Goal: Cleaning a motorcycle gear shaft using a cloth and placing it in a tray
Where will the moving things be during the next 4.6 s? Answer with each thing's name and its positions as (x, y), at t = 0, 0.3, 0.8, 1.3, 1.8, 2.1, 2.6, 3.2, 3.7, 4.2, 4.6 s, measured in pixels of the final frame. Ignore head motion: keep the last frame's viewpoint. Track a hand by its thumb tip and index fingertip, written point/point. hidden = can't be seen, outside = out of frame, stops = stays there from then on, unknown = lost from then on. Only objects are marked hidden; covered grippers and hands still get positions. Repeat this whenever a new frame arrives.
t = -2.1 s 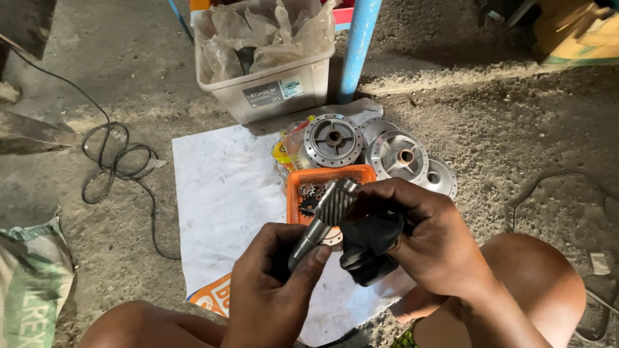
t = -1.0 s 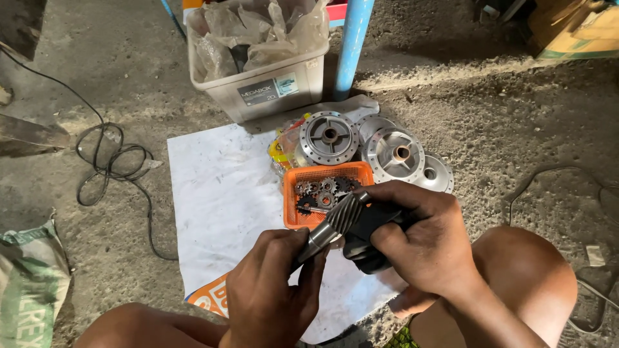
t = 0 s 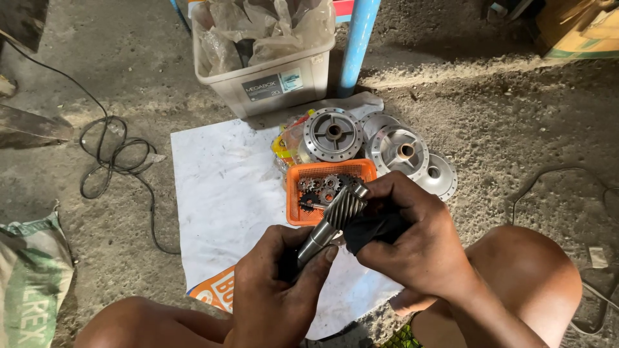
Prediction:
steel helical gear shaft: (330, 223) (329, 226) (336, 225) (329, 225) (331, 228) (335, 220) (345, 223) (335, 224) (336, 224) (341, 223) (333, 224)
black cloth: (369, 230) (368, 232) (377, 230) (367, 228) (369, 234) (371, 228) (376, 245) (367, 227) (370, 226) (373, 242) (364, 231)
left hand: (329, 256)/(316, 248) (326, 253)/(308, 240) (313, 238)/(307, 231) (324, 251)/(309, 237) (324, 252)/(306, 241) (322, 249)/(309, 233) (326, 241)/(319, 234) (325, 255)/(319, 227) (323, 254)/(315, 232) (324, 241)/(318, 223) (322, 254)/(313, 232)
right hand: (366, 245)/(364, 206) (365, 247)/(363, 202) (387, 231)/(363, 200) (361, 251)/(361, 202) (364, 250)/(354, 198) (368, 238)/(359, 199) (390, 216)/(364, 199) (368, 247)/(358, 193) (371, 238)/(353, 196) (381, 222)/(358, 195) (360, 244)/(352, 188)

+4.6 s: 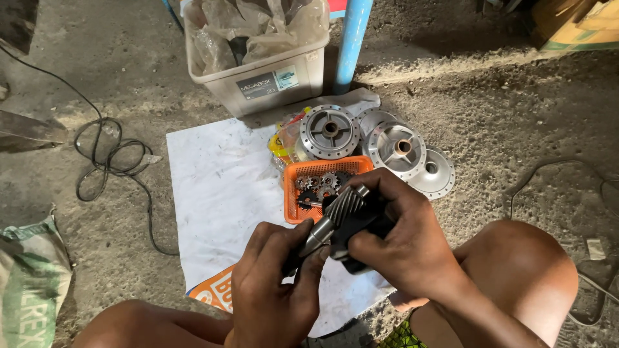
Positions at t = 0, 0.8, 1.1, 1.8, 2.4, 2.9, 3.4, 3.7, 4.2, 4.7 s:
black cloth: (360, 229) (367, 226) (368, 248) (356, 228) (363, 228) (364, 243) (357, 231) (358, 236) (358, 243) (370, 220)
left hand: (318, 253)/(309, 231) (316, 245)/(309, 228) (311, 236)/(315, 227) (318, 255)/(314, 220) (319, 251)/(311, 223) (321, 244)/(317, 223) (321, 256)/(314, 229) (319, 256)/(312, 230) (314, 245)/(310, 230) (312, 241)/(309, 226)
right hand: (356, 242)/(348, 187) (370, 234)/(345, 193) (389, 215)/(353, 197) (353, 249)/(339, 184) (361, 240)/(341, 189) (382, 226)/(345, 193) (361, 249)/(337, 189) (364, 248)/(334, 190) (366, 236)/(340, 191) (365, 232)/(340, 195)

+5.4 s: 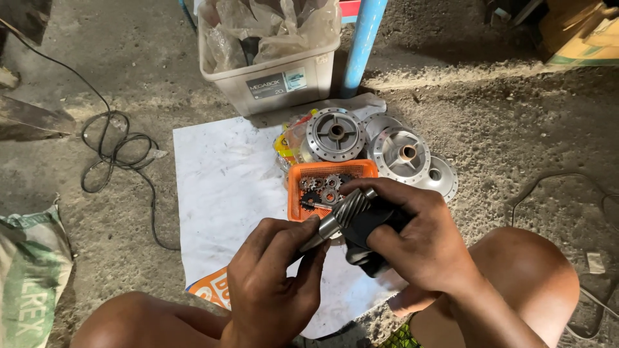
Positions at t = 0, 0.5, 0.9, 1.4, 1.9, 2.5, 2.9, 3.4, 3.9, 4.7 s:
steel helical gear shaft: (335, 220) (340, 223) (335, 220) (330, 220) (325, 218) (315, 214) (320, 215) (328, 219) stops
black cloth: (367, 231) (366, 240) (361, 233) (362, 238) (358, 231) (364, 218) (352, 240) (360, 234) (358, 228) (356, 228)
right hand: (378, 238)/(345, 191) (383, 227)/(351, 198) (363, 244)/(343, 193) (373, 253)/(341, 186) (364, 241)/(342, 181) (370, 227)/(354, 170) (362, 230)/(355, 178) (381, 228)/(350, 186) (355, 247)/(343, 184) (364, 234)/(347, 186)

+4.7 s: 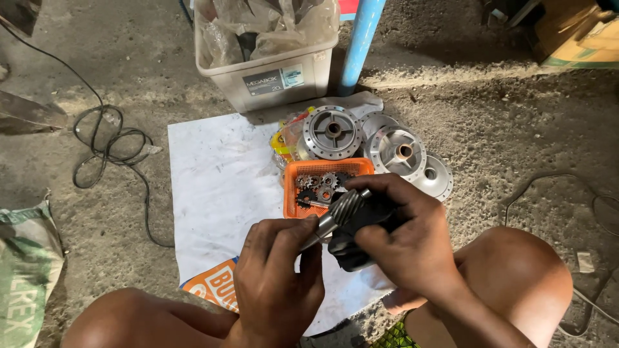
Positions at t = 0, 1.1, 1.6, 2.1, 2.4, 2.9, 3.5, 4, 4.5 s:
black cloth: (359, 228) (363, 243) (365, 234) (366, 236) (363, 242) (357, 228) stops
left hand: (315, 241)/(312, 224) (322, 249)/(314, 222) (321, 249)/(312, 220) (325, 249)/(315, 228) (323, 245)/(316, 226) (323, 250)/(313, 227) (324, 251)/(317, 228) (322, 247)/(315, 227) (327, 251)/(317, 211)
right hand: (366, 234)/(350, 185) (393, 219)/(355, 187) (387, 234)/(351, 185) (398, 227)/(357, 193) (389, 230)/(353, 193) (348, 246)/(346, 184) (356, 244)/(346, 188) (372, 243)/(349, 187) (353, 249)/(347, 191)

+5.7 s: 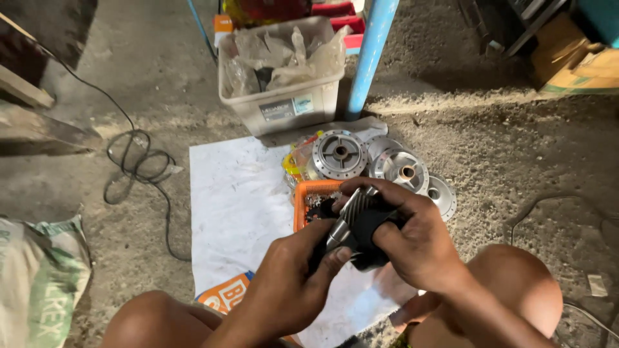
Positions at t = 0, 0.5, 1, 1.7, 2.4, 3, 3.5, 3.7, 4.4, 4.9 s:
steel helical gear shaft: (344, 221) (351, 199) (350, 200) (360, 207) (365, 205) (360, 205) (361, 205) (360, 204) (352, 205) (354, 210)
black cloth: (368, 230) (382, 213) (376, 232) (385, 232) (390, 232) (384, 233) (387, 232) (385, 232) (386, 226) (379, 231)
left hand: (338, 257)/(342, 239) (338, 229)/(343, 202) (330, 230)/(335, 196) (344, 238)/(353, 214) (339, 228)/(347, 194) (347, 237)/(351, 206) (338, 234)/(346, 199) (338, 234)/(346, 197) (339, 236)/(344, 203) (339, 239)/(344, 215)
right hand: (378, 234)/(350, 185) (380, 223)/(360, 167) (403, 206)/(361, 178) (392, 233)/(368, 184) (411, 211)/(373, 184) (389, 230)/(366, 183) (399, 212)/(368, 178) (394, 215)/(366, 172) (391, 224)/(364, 173) (395, 220)/(365, 184)

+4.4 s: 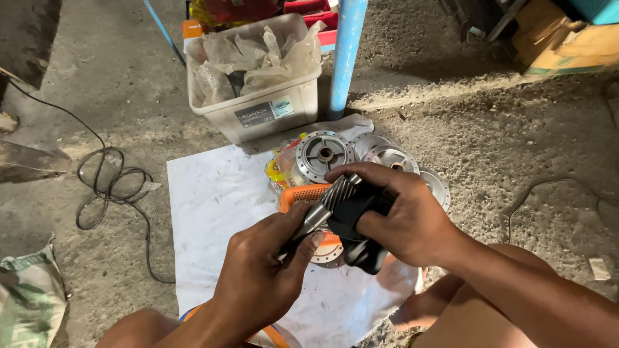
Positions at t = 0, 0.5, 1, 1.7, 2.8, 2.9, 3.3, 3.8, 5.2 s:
black cloth: (358, 228) (350, 234) (353, 236) (346, 241) (360, 214) (360, 218) (356, 235) (349, 231) (344, 246)
left hand: (311, 242)/(313, 209) (311, 245)/(315, 221) (312, 245)/(309, 223) (311, 244)/(304, 222) (306, 247)/(301, 220) (305, 246)/(302, 221) (305, 242)/(305, 220) (310, 243)/(316, 223) (297, 228)/(318, 222)
right hand: (363, 225)/(332, 176) (366, 221)/(332, 188) (348, 230)/(327, 183) (352, 236)/(328, 190) (360, 217)/(341, 183) (366, 213)/(342, 184) (386, 194)/(349, 167) (357, 218)/(329, 191) (343, 212)/(322, 163)

